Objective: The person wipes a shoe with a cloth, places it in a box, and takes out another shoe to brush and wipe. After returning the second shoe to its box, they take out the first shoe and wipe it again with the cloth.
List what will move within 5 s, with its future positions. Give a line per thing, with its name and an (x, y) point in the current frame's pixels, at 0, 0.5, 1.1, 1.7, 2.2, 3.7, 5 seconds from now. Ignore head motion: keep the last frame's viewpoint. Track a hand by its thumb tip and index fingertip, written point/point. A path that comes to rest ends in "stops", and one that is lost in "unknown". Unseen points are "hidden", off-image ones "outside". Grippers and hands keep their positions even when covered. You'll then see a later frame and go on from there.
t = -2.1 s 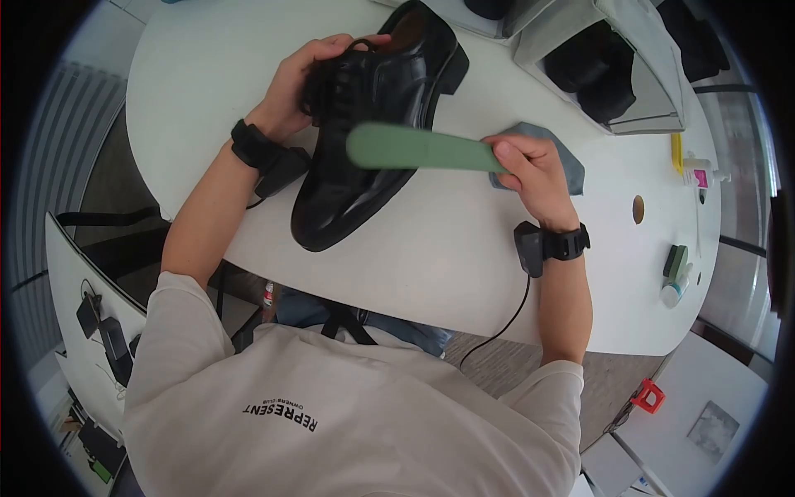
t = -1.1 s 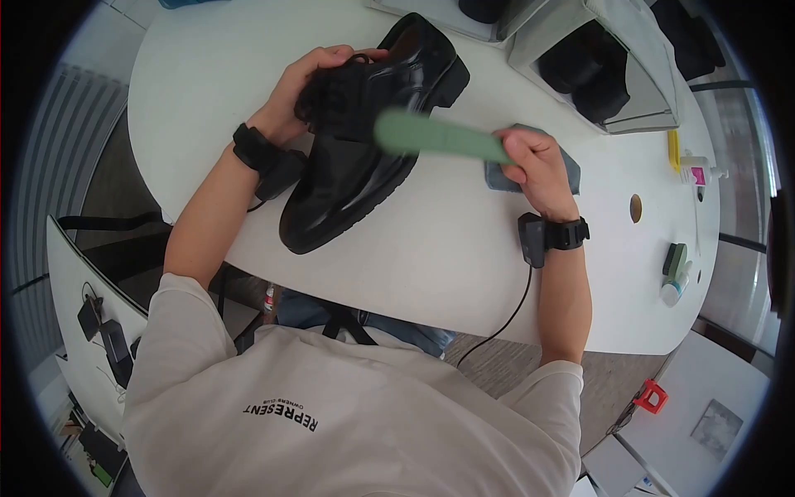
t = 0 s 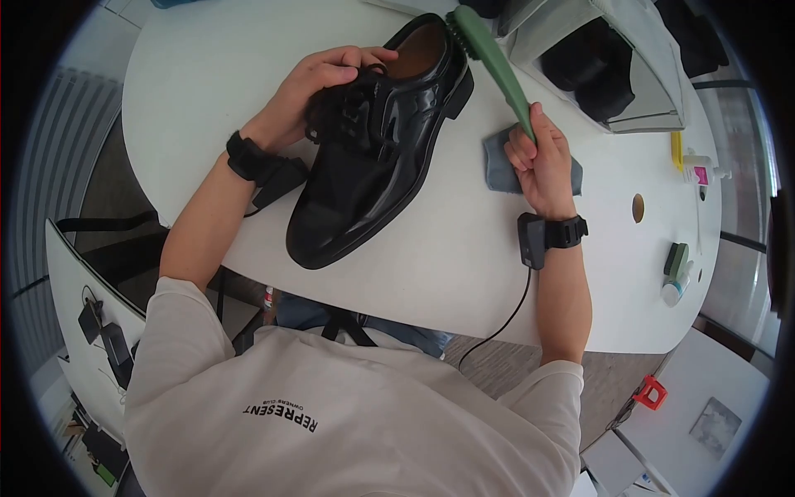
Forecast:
black leather dress shoe: (375, 142) (380, 148) (379, 145) (374, 142) (372, 141) (361, 133) (366, 136)
green shoe brush: (501, 72) (504, 71) (502, 69) (483, 71) (493, 70) (452, 140) (451, 110)
left hand: (354, 70)/(348, 83) (370, 84)/(358, 94) (362, 77)/(361, 89) (358, 72)/(349, 88) (354, 69)/(344, 87) (334, 54)/(332, 71) (334, 51)/(347, 70)
right hand: (538, 108)/(516, 121) (532, 126)/(521, 89) (526, 134)/(514, 89) (517, 145)/(501, 94) (521, 133)/(506, 93) (510, 160)/(487, 159) (508, 147)/(479, 141)

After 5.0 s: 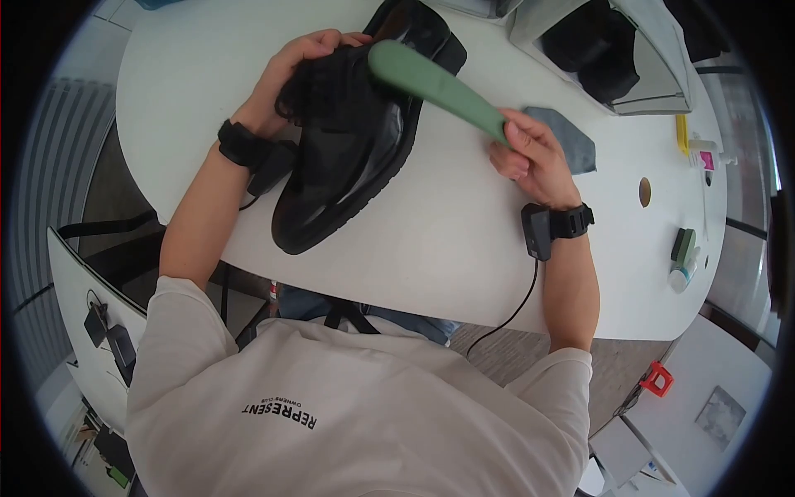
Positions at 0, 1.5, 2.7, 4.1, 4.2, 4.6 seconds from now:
green shoe brush: (450, 92) (495, 57) (461, 78) (505, 59) stops
left hand: (324, 38)/(339, 55) (333, 42)/(362, 58) (331, 40)/(362, 58) (334, 62)/(359, 73) (335, 63)/(357, 73) (340, 60)/(351, 75)
right hand: (510, 129)/(480, 124) (538, 104)/(511, 102) (515, 124)/(492, 123) (538, 97)/(511, 96) stops

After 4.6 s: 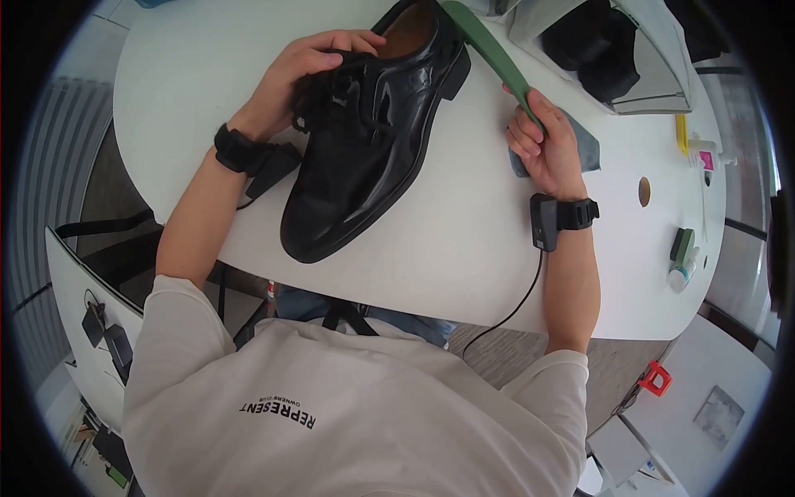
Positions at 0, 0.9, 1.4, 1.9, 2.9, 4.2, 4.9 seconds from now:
black leather dress shoe: (370, 125) (371, 128) (370, 127) (373, 126) (314, 79) (315, 81) (322, 87)
green shoe brush: (499, 60) (538, 66) (572, 90) (508, 125) (523, 125) stops
gray-blue cloth: (574, 142) (574, 142) (574, 142) (574, 142) (565, 140) (303, 113) (306, 184)
left hand: (337, 56)/(349, 72) (339, 59)/(355, 72) (339, 54)/(352, 68) (342, 58)/(360, 70) (282, 0)/(265, 21) (305, 9)/(282, 26) (304, 12)/(281, 29)
right hand: (537, 94)/(508, 91) (560, 98)/(563, 99) (585, 120)/(587, 101) (511, 141)/(520, 127) (564, 128)/(580, 120) (350, 130)/(328, 115) (349, 195)/(342, 185)

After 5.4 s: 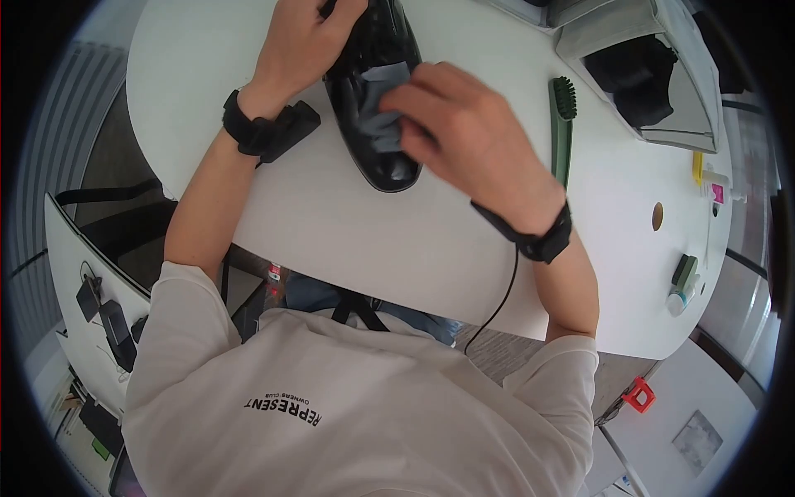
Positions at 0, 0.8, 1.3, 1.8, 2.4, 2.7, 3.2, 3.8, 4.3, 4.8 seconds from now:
black leather dress shoe: (373, 70) (375, 68) (373, 72) (377, 76) (386, 73) (400, 82) (395, 85) (391, 90) (379, 77) (395, 86)
gray-blue cloth: (386, 122) (421, 135) (387, 103) (399, 194) (446, 94) (423, 180) (471, 127) (432, 170) (460, 133) (390, 213)
left hand: outside/(336, 3) outside/(333, 3) outside/(346, 4) outside/(348, 5) outside/(376, 13) (394, 13)/(381, 30) (387, 13)/(385, 22) (341, 3)/(346, 20) outside/(333, 13) (366, 6)/(360, 25)
right hand: (418, 126)/(401, 109) (447, 147)/(428, 133) (411, 97)/(398, 83) (417, 182)/(400, 177) (445, 89)/(431, 75) (417, 167)/(400, 161) (463, 135)/(444, 120) (399, 249)/(400, 243) (463, 123)/(442, 114) (406, 207)/(384, 209)

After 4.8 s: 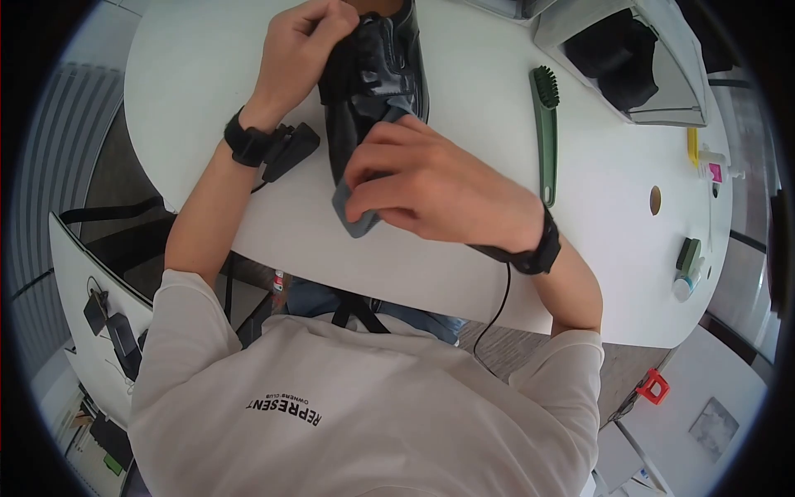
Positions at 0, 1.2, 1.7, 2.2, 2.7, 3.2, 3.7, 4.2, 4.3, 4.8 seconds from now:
black leather dress shoe: (375, 89) (374, 90) (391, 78) (395, 74) (388, 75) (383, 74) (387, 72) (408, 103) stops
gray-blue cloth: (360, 199) (413, 132) (437, 74) (388, 181) (389, 153) (425, 158) (453, 114) (472, 81) (470, 74) (414, 96)
left hand: (341, 15)/(338, 34) (364, 27)/(356, 17) (358, 17)/(360, 13) (359, 7)/(358, 19) (349, 5)/(349, 15) (346, 6)/(357, 10) (340, 4)/(357, 10) (373, 37)/(377, 49) stops
right hand: (392, 203)/(369, 205) (440, 146)/(417, 143) (458, 87)/(437, 75) (408, 214)/(393, 209) (398, 239)/(409, 239) (451, 177)/(436, 179) (473, 125)/(461, 121) (500, 88)/(478, 78) (500, 81)/(476, 70) (447, 124)/(430, 119)

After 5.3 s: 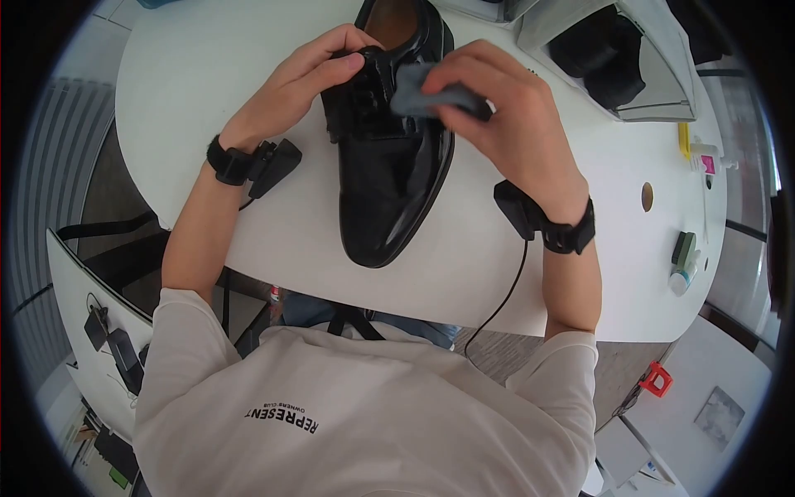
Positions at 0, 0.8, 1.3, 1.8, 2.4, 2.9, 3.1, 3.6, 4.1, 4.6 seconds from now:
black leather dress shoe: (394, 125) (395, 134) (395, 132) (394, 132) (399, 152) (399, 153) (393, 151) (387, 148) stops
gray-blue cloth: (430, 94) (403, 118) (421, 53) (419, 137) (445, 60) (410, 153) (431, 131) (436, 79) (397, 210) (450, 171)
left hand: (357, 58)/(365, 67) (365, 67)/(377, 69) (370, 79)/(379, 69) (363, 104)/(378, 66) (370, 124)/(384, 95) (366, 121)/(393, 89) (358, 116)/(381, 88) (350, 104)/(375, 72) (349, 107)/(372, 70) (350, 105)/(375, 78)
right hand: (448, 115)/(440, 94) (434, 138)/(425, 127) (431, 78)/(421, 51) (461, 160)/(428, 154) (475, 71)/(453, 51) (447, 185)/(416, 192) (462, 144)/(439, 143) (467, 92)/(446, 72) (440, 240)/(419, 237) (471, 179)/(451, 176)

